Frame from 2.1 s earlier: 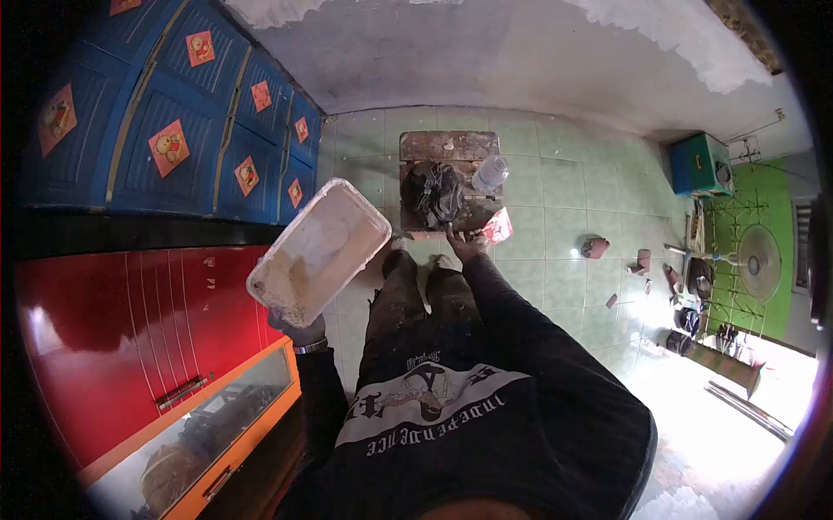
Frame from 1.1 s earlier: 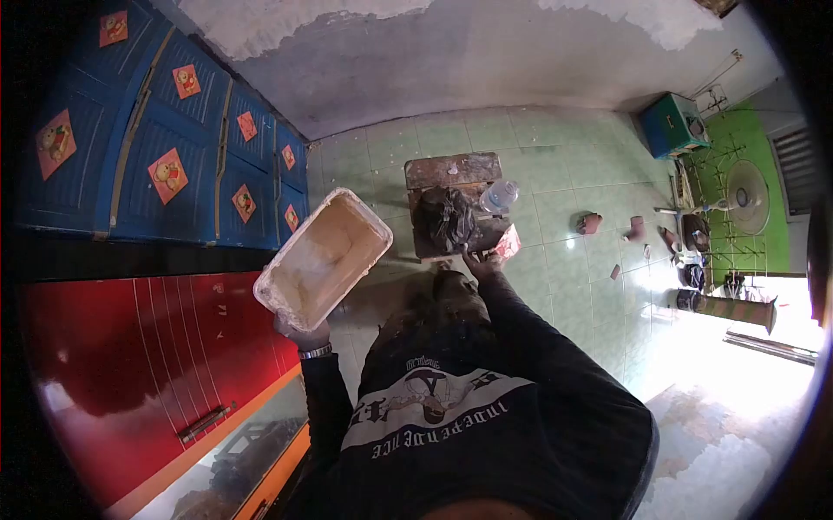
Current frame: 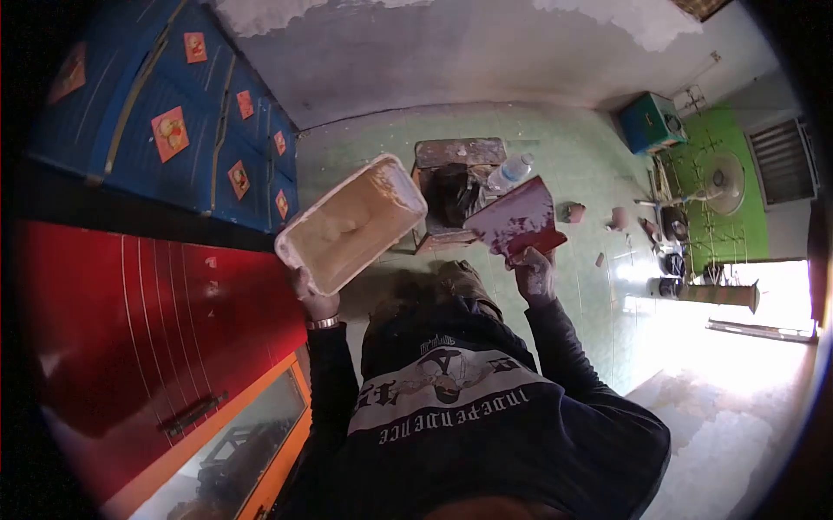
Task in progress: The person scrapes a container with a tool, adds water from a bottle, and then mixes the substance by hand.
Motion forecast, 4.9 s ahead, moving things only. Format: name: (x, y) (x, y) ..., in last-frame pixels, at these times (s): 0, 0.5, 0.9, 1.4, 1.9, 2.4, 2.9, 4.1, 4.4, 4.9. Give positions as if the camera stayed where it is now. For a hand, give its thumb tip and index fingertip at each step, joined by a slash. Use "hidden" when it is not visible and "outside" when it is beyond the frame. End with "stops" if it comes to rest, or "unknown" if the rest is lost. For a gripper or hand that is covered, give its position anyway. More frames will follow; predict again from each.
cream rectangular plastic tub: (350, 225) (348, 233) (355, 216) (356, 222) (369, 233) (362, 237) (371, 230) (352, 230) stops
red plastic scraper: (518, 221) (492, 205) (386, 206) (374, 196) (383, 219) (380, 218) (384, 217) (376, 198) (372, 200) (388, 211)
left hand: (302, 265)/(293, 244) (294, 277)/(266, 221) (298, 264)/(270, 207) (302, 272)/(281, 209) (309, 266)/(293, 220) (310, 269)/(285, 220) (318, 256)/(298, 215) (304, 269)/(282, 213) (309, 271)/(278, 214) (314, 264)/(282, 208)
right hand: (521, 250)/(525, 232) (494, 229)/(464, 196) (402, 235)/(353, 226) (373, 219)/(343, 221) (368, 229)/(348, 233) (369, 232)/(351, 232) (371, 222)/(349, 224) (359, 229)/(339, 222) (359, 219)/(330, 209) (374, 219)/(351, 214)

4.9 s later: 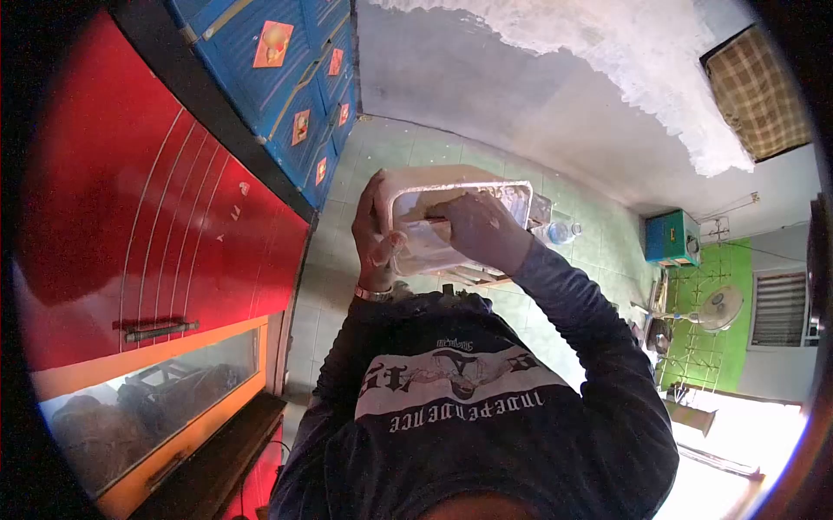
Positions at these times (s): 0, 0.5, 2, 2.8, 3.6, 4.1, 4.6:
cream rectangular plastic tub: (450, 217) (458, 205) (447, 50) (479, 60) (467, 45) (465, 47) (468, 40)
red plastic scraper: (436, 221) (435, 210) (458, 92) stops
clear plastic water bottle: (560, 231) (560, 231) (560, 231) (554, 248) (515, 70) (509, 66) (510, 62)
left hand: (402, 232)/(376, 168) (405, 206)/(387, 154) (396, 32)/(401, 25) (431, 30)/(452, 23) (427, 35)/(420, 18) (428, 45)/(418, 23) (428, 27)/(421, 17)
right hand: (452, 219)/(432, 205) (463, 200)/(445, 187) (469, 27)/(470, 12) (550, 233)/(568, 257) (501, 81)/(515, 65) (493, 69)/(506, 62) (496, 68)/(514, 60)

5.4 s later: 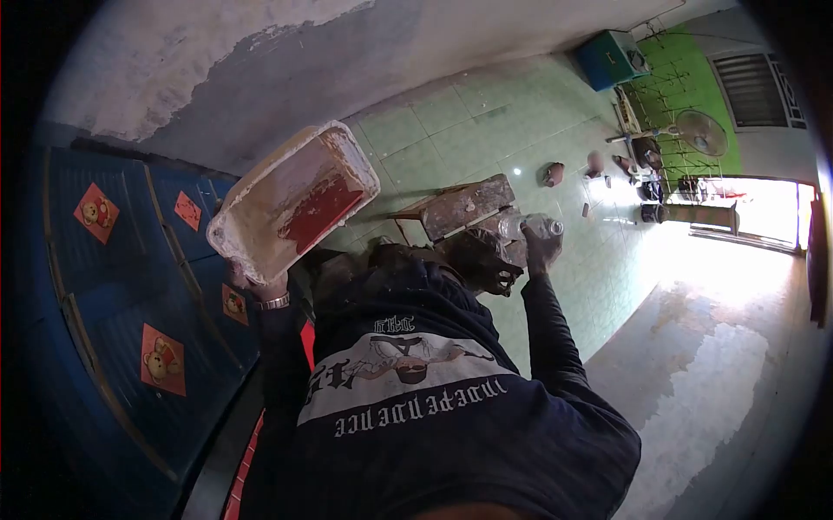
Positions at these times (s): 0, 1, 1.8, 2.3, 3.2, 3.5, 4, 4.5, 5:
cream rectangular plastic tub: hidden (326, 199) (326, 228) (320, 230) (325, 232) (329, 231) (317, 228) (299, 232) (292, 239)
red plastic scraper: (319, 209) (347, 211) (351, 234) (347, 231) (334, 229) (338, 226) (321, 225) (303, 237) (299, 221)
clear plastic water bottle: (540, 230) (524, 246) hidden hidden hidden hidden hidden hidden hidden
right hand: (523, 221)/(546, 216) (372, 253)/(349, 224) (360, 241)/(333, 233) (367, 240)/(339, 232) (350, 243)/(314, 238) (351, 237)/(322, 229) (336, 230)/(301, 223) (311, 243)/(279, 239) (312, 227)/(280, 229)

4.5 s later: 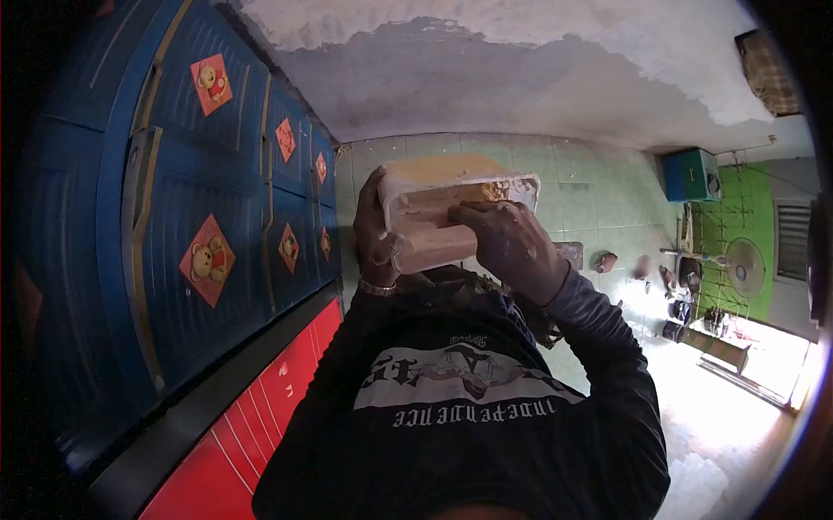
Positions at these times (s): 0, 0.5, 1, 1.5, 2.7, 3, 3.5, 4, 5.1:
cream rectangular plastic tub: (456, 211) (448, 213) (447, 207) (454, 211) (447, 207) (446, 207) (456, 206) (456, 200) (469, 198)
red plastic scraper: (444, 217) (447, 201) (446, 208) (440, 213) (434, 195) (422, 213) (440, 210) (488, 221) (488, 221)
left hand: (397, 234)/(377, 170) (402, 231)/(375, 169) (397, 224)/(375, 167) (398, 227)/(381, 166) (388, 236)/(368, 167) (388, 235)/(362, 173) (397, 234)/(374, 162) (394, 228)/(372, 159) (401, 203)/(399, 165)
right hand: (473, 225)/(448, 207) (475, 212)/(445, 199) (469, 219)/(442, 206) (473, 210)/(449, 196) (463, 209)/(445, 199) (461, 209)/(437, 194) (479, 226)/(451, 207) (565, 257)/(567, 218) (590, 286)/(620, 280)

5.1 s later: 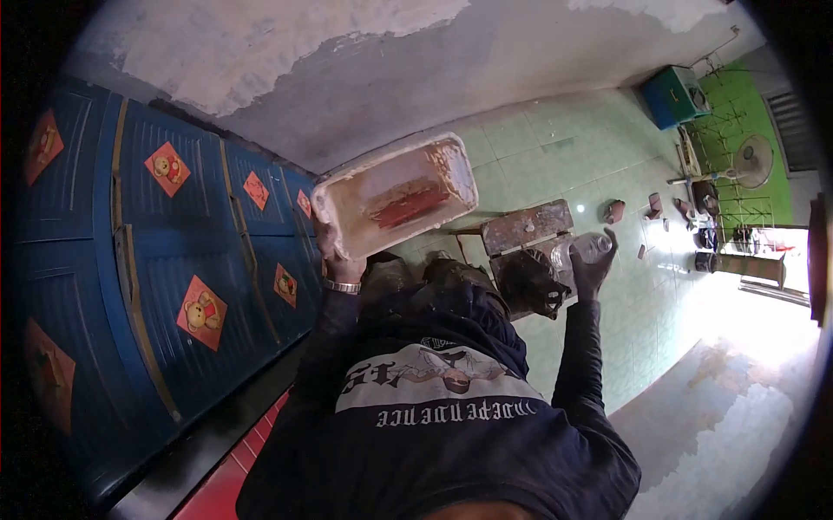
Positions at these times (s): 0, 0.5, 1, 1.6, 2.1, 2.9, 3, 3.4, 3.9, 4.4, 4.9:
cream rectangular plastic tub: (394, 195) (418, 207) (412, 199) (415, 196) (409, 194) (406, 212) (407, 207) (410, 201) (351, 176) (277, 127) (265, 131)
red plastic scraper: (409, 204) (409, 204) (409, 204) (409, 204) (409, 204) (409, 204) (409, 204) (409, 204) (335, 181) (287, 148) (282, 150)
clear plastic water bottle: (588, 248) (515, 258) (509, 248) (512, 246) (560, 230) (578, 228) stops
left hand: (323, 222)/(324, 187) (363, 231)/(347, 180) (360, 229)/(342, 173) (360, 223)/(345, 172) (328, 240)/(339, 181) (334, 231)/(336, 201) (336, 228)/(336, 198) (342, 228)/(336, 188) (297, 211)/(290, 176) (238, 162)/(239, 134) (230, 160)/(230, 138)
right hand: (572, 243)/(604, 227) (492, 260)/(481, 193) (484, 250)/(462, 180) (483, 245)/(460, 168) (535, 221)/(571, 165) (564, 217)/(593, 209) (564, 219)/(597, 209) (513, 221)/(533, 195) (356, 181)/(320, 170) (292, 132)/(275, 135) (279, 143)/(270, 144)

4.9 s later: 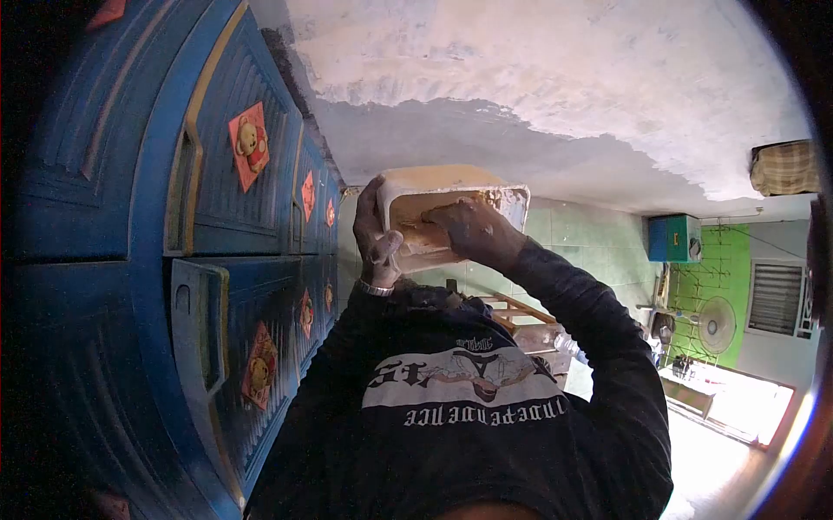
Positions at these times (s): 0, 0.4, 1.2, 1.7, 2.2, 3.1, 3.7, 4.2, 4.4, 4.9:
red plastic scraper: (427, 222) (434, 211) (442, 201) (428, 213) (436, 221) (431, 208) (434, 218) (441, 191) (443, 212) (435, 214)
left hand: (400, 229)/(377, 173) (400, 230)/(379, 170) (405, 226)/(380, 168) (411, 217)/(393, 168) (404, 223)/(387, 162) (409, 225)/(388, 168) (409, 227)/(396, 170) (405, 214)/(386, 165) (409, 216)/(388, 163) (414, 219)/(397, 168)
right hand: (443, 226)/(425, 215) (457, 214)/(429, 202) (444, 202)/(432, 194) (439, 217)/(430, 210) (464, 219)/(439, 212) (458, 215)/(433, 203) (456, 224)/(434, 214) (467, 206)/(447, 194) (472, 211)/(445, 203) (460, 216)/(443, 208)

